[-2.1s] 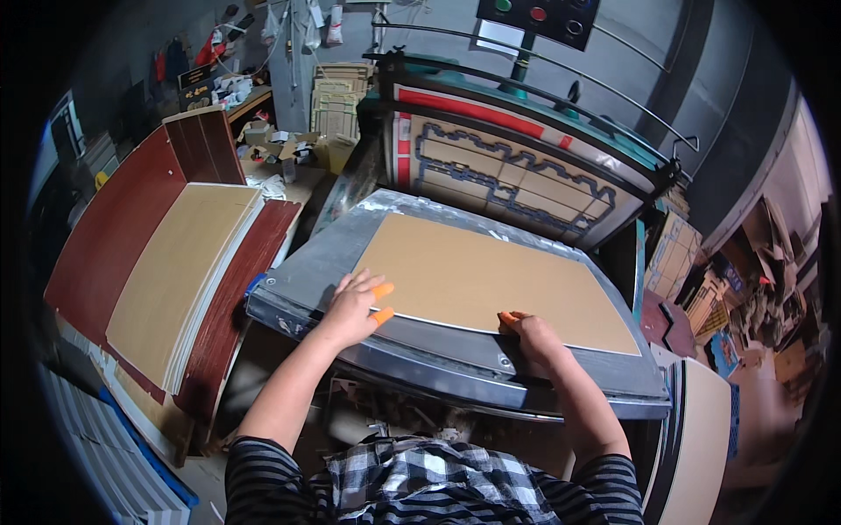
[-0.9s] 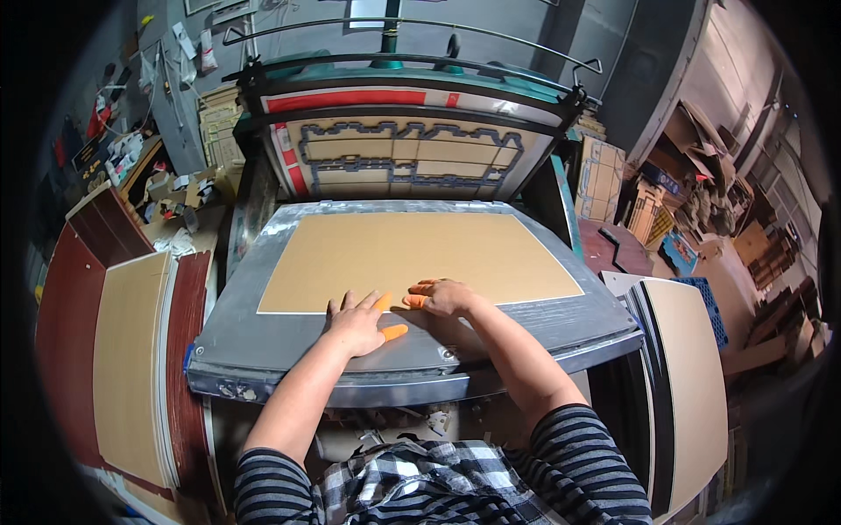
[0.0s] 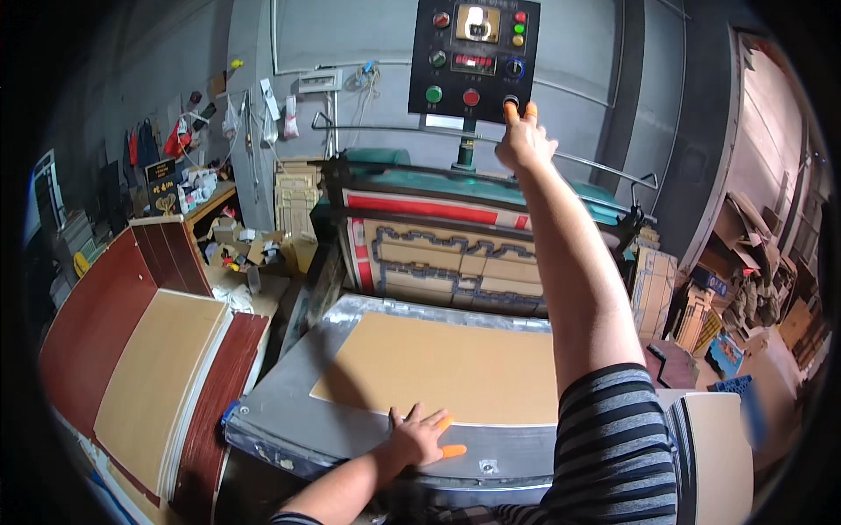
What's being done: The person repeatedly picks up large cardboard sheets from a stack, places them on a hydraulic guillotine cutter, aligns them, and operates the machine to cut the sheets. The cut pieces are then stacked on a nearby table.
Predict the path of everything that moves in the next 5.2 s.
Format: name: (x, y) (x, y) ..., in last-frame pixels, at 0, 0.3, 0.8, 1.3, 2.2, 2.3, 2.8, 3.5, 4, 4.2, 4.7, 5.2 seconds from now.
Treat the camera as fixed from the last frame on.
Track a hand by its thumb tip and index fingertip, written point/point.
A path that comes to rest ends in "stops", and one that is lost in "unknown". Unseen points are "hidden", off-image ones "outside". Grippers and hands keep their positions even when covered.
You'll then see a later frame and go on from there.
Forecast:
large tan cardboard sheet: (453, 369) (464, 371) hidden hidden (496, 356) (483, 371) (463, 425) (91, 376) (122, 393) (141, 383) (154, 385) (154, 385)
large tan cardboard sheet: (720, 459) (720, 459) (720, 459) (720, 459) (720, 459) (720, 459) (720, 459) hidden hidden hidden (717, 488) (724, 498)
left hand: (460, 452)/(447, 419) (462, 446)/(448, 412) (462, 249)/(455, 224) (507, 378)/(515, 358) (400, 332)/(383, 295) (383, 382)/(360, 351) (350, 497)/(350, 460) unknown
right hand: (511, 139)/(510, 106) (516, 188)/(518, 138) (639, 456)/(658, 431) (588, 476)/(600, 459) (601, 481)/(608, 468) (586, 471)/(595, 456) (549, 501)/(560, 455) (321, 401)/(274, 368) (200, 433)/(183, 414) (266, 484)/(250, 468) (684, 477)/(710, 466) (696, 512)/(704, 515)

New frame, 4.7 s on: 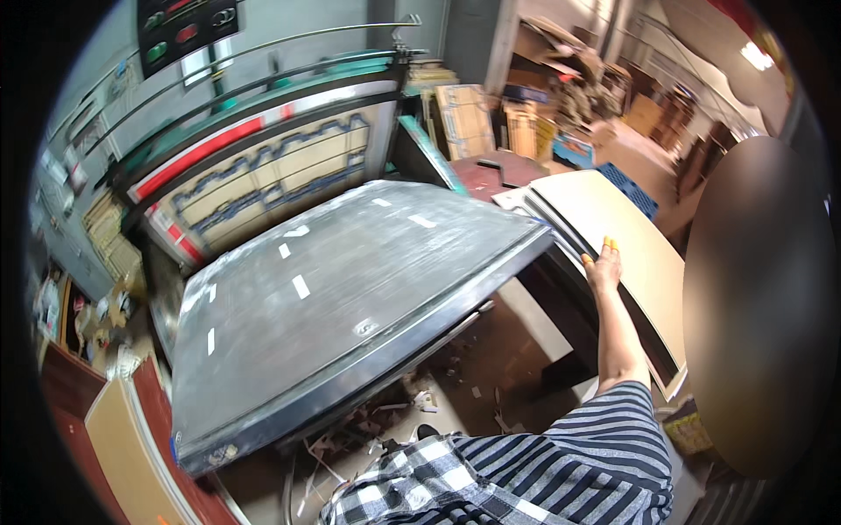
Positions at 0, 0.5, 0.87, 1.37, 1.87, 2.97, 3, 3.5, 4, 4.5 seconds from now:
large tan cardboard sheet: (631, 256) (647, 264) (625, 221) (330, 276) (287, 280) (296, 257) (293, 256) (305, 245) hidden hidden
left hand: (147, 494)/(137, 493) (184, 334)/(170, 306) (206, 340)/(187, 314) (216, 385)/(200, 371) (279, 367)/(264, 348) (361, 323)/(336, 305) (360, 323)/(336, 306) (349, 316)/(328, 303) (289, 158)/(279, 141) (332, 304)/(326, 286)
right hand: (586, 257)/(608, 239) (625, 285)/(636, 285) (651, 210)/(651, 202) (409, 269)/(390, 266) (360, 278)/(343, 279) (247, 58)/(249, 20) (246, 52)/(247, 16) (262, 126)/(240, 84) (549, 276)/(550, 252) (603, 286)/(620, 271)

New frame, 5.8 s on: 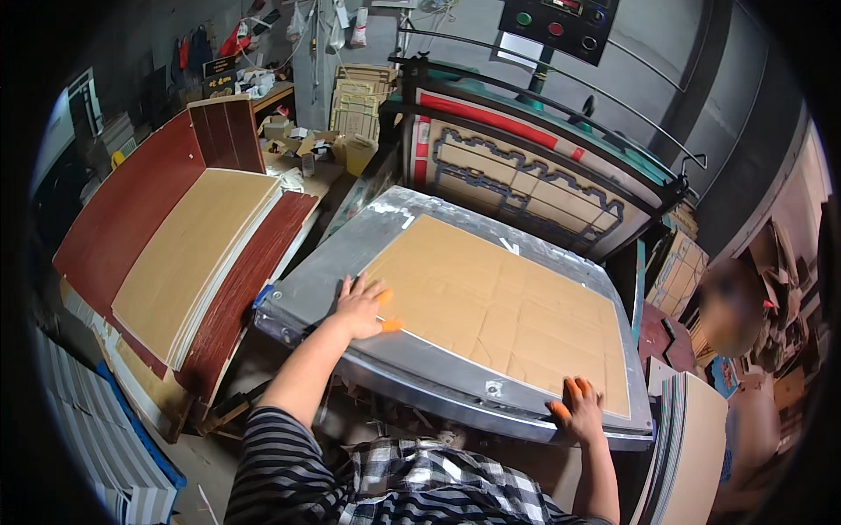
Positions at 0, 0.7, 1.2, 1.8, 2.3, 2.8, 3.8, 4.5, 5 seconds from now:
large tan cardboard sheet: (499, 306) (374, 242) (140, 249) (180, 251) (199, 246) stops
large tan cardboard sheet: (696, 446) (696, 446) (696, 446) (696, 446) (693, 483) (690, 482) (692, 479) (665, 273) (511, 283)
left hand: (398, 321)/(385, 287) (253, 180)/(273, 175) (113, 367)/(111, 356) (177, 350)/(165, 333) (264, 220)/(258, 203) (421, 248)/(431, 229) (408, 281)/(414, 266) (405, 278)/(409, 257) (335, 286)/(334, 269)
right hand: (549, 407)/(569, 384) (570, 355)/(560, 327) (242, 220)/(232, 209) (418, 323)/(413, 305) (665, 484)/(688, 497) (655, 510)/(663, 514) (655, 471)/(670, 475) (694, 399)/(702, 381) (517, 330)/(514, 328)

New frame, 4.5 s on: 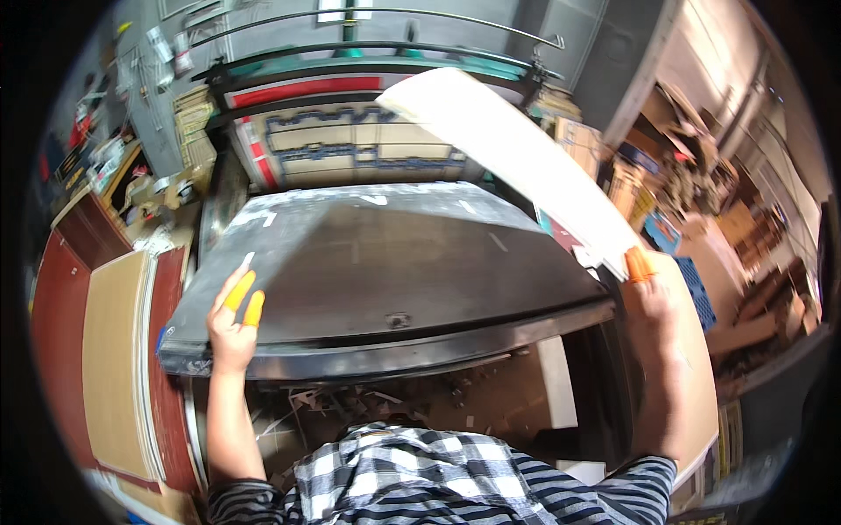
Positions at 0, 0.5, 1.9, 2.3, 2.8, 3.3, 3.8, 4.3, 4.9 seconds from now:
large tan cardboard sheet: (532, 164) (363, 247) (382, 235) (354, 229) (347, 234) hidden hidden hidden (385, 209)
left hand: (256, 297)/(249, 275) (206, 337)/(197, 322) (355, 308)/(342, 278) (364, 312)/(349, 282) (372, 312)/(355, 280) (328, 127)/(313, 106) (428, 275)/(436, 255) (374, 309)/(377, 289) (316, 235)/(304, 201)
right hand: (632, 285)/(633, 262) (406, 286)/(403, 284) (455, 265)/(467, 261) (371, 81)/(380, 30) outside (545, 254)/(550, 215) (620, 361)/(643, 352) (634, 361)/(649, 353) (545, 225)/(559, 197)

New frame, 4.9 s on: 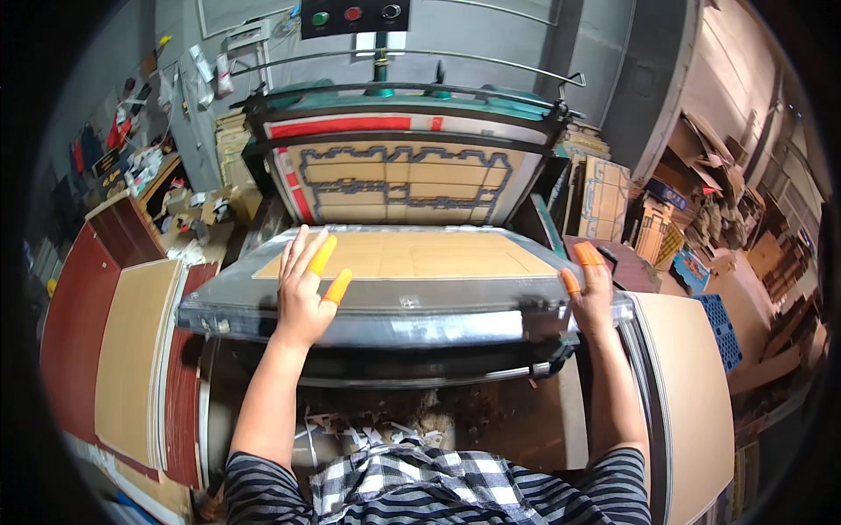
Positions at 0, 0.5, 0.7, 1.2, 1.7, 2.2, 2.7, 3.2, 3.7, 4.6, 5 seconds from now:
large tan cardboard sheet: (407, 255) (389, 314) (381, 337) (209, 273) (111, 363) (135, 360) stops
large tan cardboard sheet: (690, 400) (690, 400) (690, 400) (690, 400) (690, 400) (690, 400) (690, 400) (692, 399) (718, 365) (367, 297) (332, 278)
left hand: (342, 273)/(333, 242) (322, 391)/(302, 344) (280, 395)/(291, 372) (106, 277)/(120, 260) (119, 461)/(112, 450) (155, 425)/(154, 422) (182, 328)/(166, 313) (362, 300)/(370, 284) (356, 312)/(359, 296) (238, 348)/(234, 337) (264, 331)/(258, 319)
right hand: (564, 274)/(579, 246) (519, 385)/(531, 341) (560, 379)/(554, 368) (437, 313)/(419, 293) (160, 312)/(153, 304) (227, 422)/(215, 409) (631, 343)/(662, 323) (643, 429)/(662, 424) (722, 357)/(722, 363) (421, 340)/(422, 341) (405, 311)/(404, 308)

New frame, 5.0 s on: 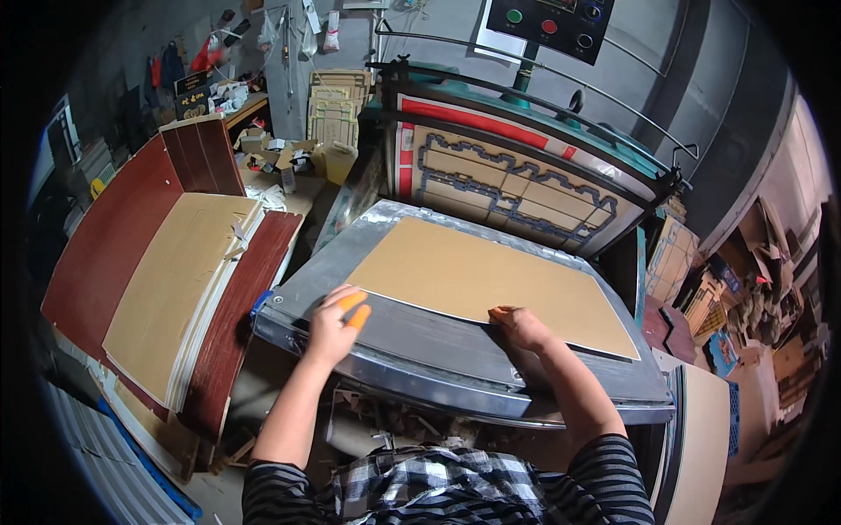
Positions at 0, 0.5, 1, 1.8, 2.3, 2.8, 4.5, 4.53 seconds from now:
large tan cardboard sheet: (489, 282) (498, 278) (505, 284) (527, 287) (500, 276) (520, 270) (524, 260) (525, 259)
left hand: (365, 310)/(362, 296) (465, 326)/(456, 296) (441, 318)/(429, 291) (511, 361)/(500, 329) (511, 366)/(501, 335) (511, 324)/(508, 309) (443, 297)/(436, 272) (435, 293)/(427, 266)
right hand: (500, 322)/(497, 318) (489, 320)/(488, 313) (532, 324)/(542, 315) (536, 270)/(556, 250) (576, 75)/(574, 48) (604, 234)/(612, 197) (641, 296)/(659, 271) (629, 300)/(648, 274)

